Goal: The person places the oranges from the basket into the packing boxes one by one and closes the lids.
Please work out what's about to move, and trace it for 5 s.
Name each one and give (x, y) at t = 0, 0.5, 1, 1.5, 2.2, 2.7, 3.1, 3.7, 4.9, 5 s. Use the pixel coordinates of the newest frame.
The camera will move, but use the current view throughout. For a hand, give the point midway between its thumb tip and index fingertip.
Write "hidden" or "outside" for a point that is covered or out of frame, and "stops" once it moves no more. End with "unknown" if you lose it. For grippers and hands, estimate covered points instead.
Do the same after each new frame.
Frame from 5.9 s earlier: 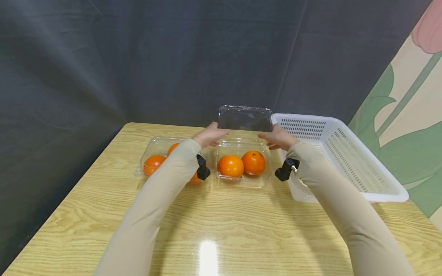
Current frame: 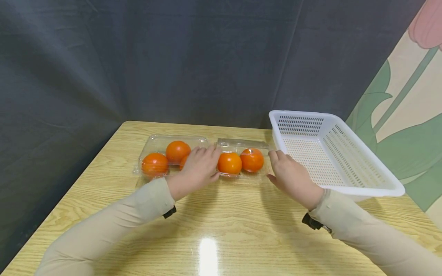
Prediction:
left hand: (224, 162) (225, 168) (224, 173) (223, 176) (223, 178) (224, 178) (224, 178) (222, 175) (224, 170) (224, 170)
right hand: (276, 166) (275, 173) (273, 177) (272, 180) (275, 177) (275, 175) (275, 174) (275, 175) (275, 180) (275, 180)

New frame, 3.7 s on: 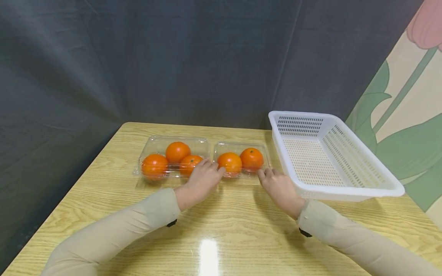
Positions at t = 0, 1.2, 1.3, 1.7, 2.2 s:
right hand: (275, 176) (275, 181) (275, 181) (275, 181) (271, 189)

